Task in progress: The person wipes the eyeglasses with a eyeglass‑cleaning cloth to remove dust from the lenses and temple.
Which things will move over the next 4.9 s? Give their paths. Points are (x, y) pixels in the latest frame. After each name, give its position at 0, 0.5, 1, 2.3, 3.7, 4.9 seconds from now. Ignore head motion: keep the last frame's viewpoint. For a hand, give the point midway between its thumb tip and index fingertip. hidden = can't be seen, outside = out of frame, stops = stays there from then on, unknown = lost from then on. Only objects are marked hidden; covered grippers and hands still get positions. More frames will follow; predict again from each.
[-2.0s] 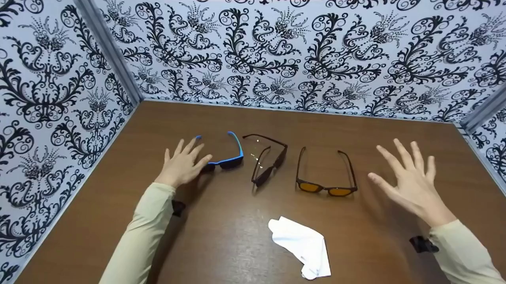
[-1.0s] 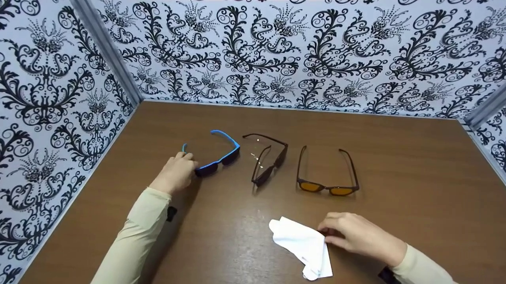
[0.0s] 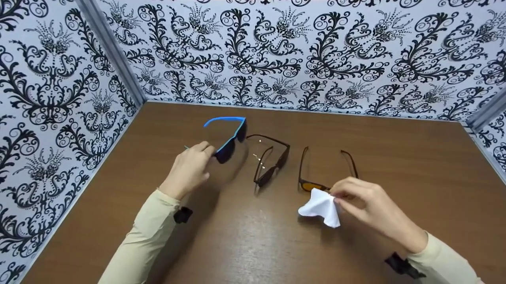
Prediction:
blue-framed sunglasses: (233, 138) (274, 141) (317, 152) (325, 148) (325, 145) (326, 151)
white cleaning cloth: (321, 207) (320, 192) (318, 179) (311, 183) (326, 173) (314, 185)
left hand: (214, 160) (253, 163) (291, 172) (301, 173) (303, 171) (306, 178)
right hand: (334, 201) (333, 183) (326, 166) (309, 178) (327, 168) (313, 176)

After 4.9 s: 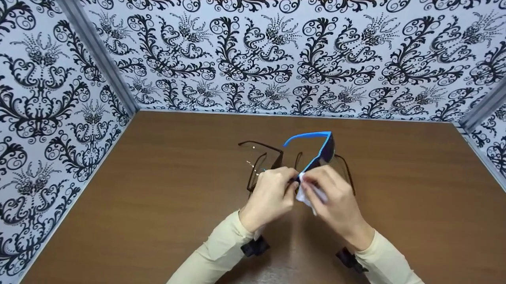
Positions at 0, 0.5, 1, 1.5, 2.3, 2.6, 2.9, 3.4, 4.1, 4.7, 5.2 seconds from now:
blue-framed sunglasses: (319, 157) (316, 165) (315, 159) (317, 166) (315, 159) (310, 155) (316, 162) (312, 161) (313, 170) (309, 164) (310, 166)
white cleaning cloth: (307, 192) (317, 188) (301, 198) (313, 191) (300, 189) (303, 190) (307, 188) (314, 190) (331, 169) (318, 174) (317, 175)
left hand: (299, 185) (296, 192) (293, 187) (293, 195) (288, 188) (287, 185) (290, 191) (287, 190) (286, 199) (284, 195) (281, 200)
right hand: (306, 182) (317, 176) (300, 191) (314, 180) (300, 183) (304, 183) (306, 181) (317, 181) (338, 153) (323, 164) (321, 165)

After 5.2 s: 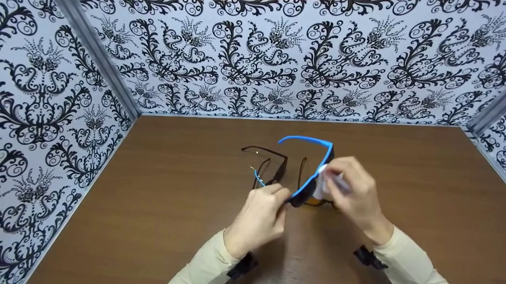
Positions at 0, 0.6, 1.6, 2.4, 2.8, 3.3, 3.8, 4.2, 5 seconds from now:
blue-framed sunglasses: (316, 174) (320, 181) (318, 176) (317, 178) (324, 190) (315, 172) (310, 162) (313, 162) (320, 179)
white cleaning cloth: (324, 183) (335, 175) (322, 188) (326, 189) (342, 185) (324, 192) (316, 202) (318, 205) (313, 204)
left hand: (286, 209) (288, 213) (291, 206) (291, 207) (295, 217) (291, 203) (292, 197) (299, 200) (290, 207)
right hand: (328, 173) (340, 166) (326, 185) (331, 182) (343, 177) (328, 190) (325, 195) (331, 195) (321, 199)

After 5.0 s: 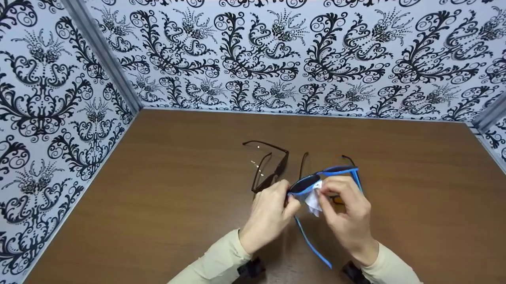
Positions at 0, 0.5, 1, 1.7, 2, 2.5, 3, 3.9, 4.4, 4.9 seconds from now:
blue-framed sunglasses: (321, 174) (315, 175) (307, 166) (310, 169) (312, 170) (308, 168) (312, 171) (312, 171) (309, 172) (315, 174)
white cleaning cloth: (314, 199) (308, 195) (300, 194) (298, 185) (298, 182) (290, 179) (287, 178) (287, 180) (295, 192) (287, 185)
left hand: (291, 201) (288, 199) (281, 189) (283, 191) (286, 195) (283, 193) (286, 194) (287, 195) (285, 198) (290, 196)
right hand: (322, 193) (313, 185) (309, 185) (289, 184) (301, 177) (294, 181) (290, 182) (292, 183) (299, 178) (292, 186)

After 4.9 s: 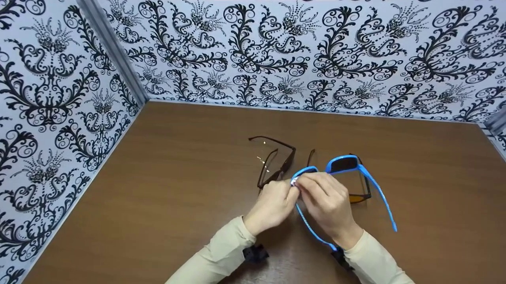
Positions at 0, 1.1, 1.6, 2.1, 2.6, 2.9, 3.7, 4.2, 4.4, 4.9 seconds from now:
blue-framed sunglasses: (323, 172) (322, 176) (320, 174) (321, 175) (320, 175) (317, 171) (315, 170) (312, 164) stops
white cleaning cloth: (295, 182) (302, 201) (308, 194) (300, 207) (306, 192) (309, 189) (324, 177) (323, 165) (330, 169) (324, 172)
left hand: (297, 193) (295, 196) (292, 198) (292, 197) (290, 200) (288, 196) stops
right hand: (300, 184) (299, 187) (313, 179) (299, 187) (311, 181) (317, 178) (337, 165) (330, 164) (337, 163) (329, 166)

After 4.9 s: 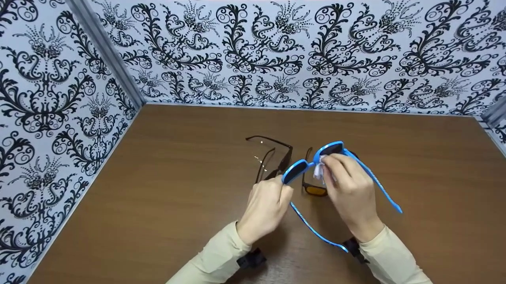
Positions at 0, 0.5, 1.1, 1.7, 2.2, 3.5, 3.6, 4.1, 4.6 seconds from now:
white cleaning cloth: (319, 170) (337, 164) (325, 176) (328, 165) (334, 166) (331, 163) (328, 166) (338, 162) (329, 166)
left hand: (284, 195) (288, 198) (288, 199) (290, 199) stops
right hand: (325, 163) (345, 155) (333, 163) (338, 157) (347, 156) (345, 155) (340, 157) (356, 152) (342, 157)

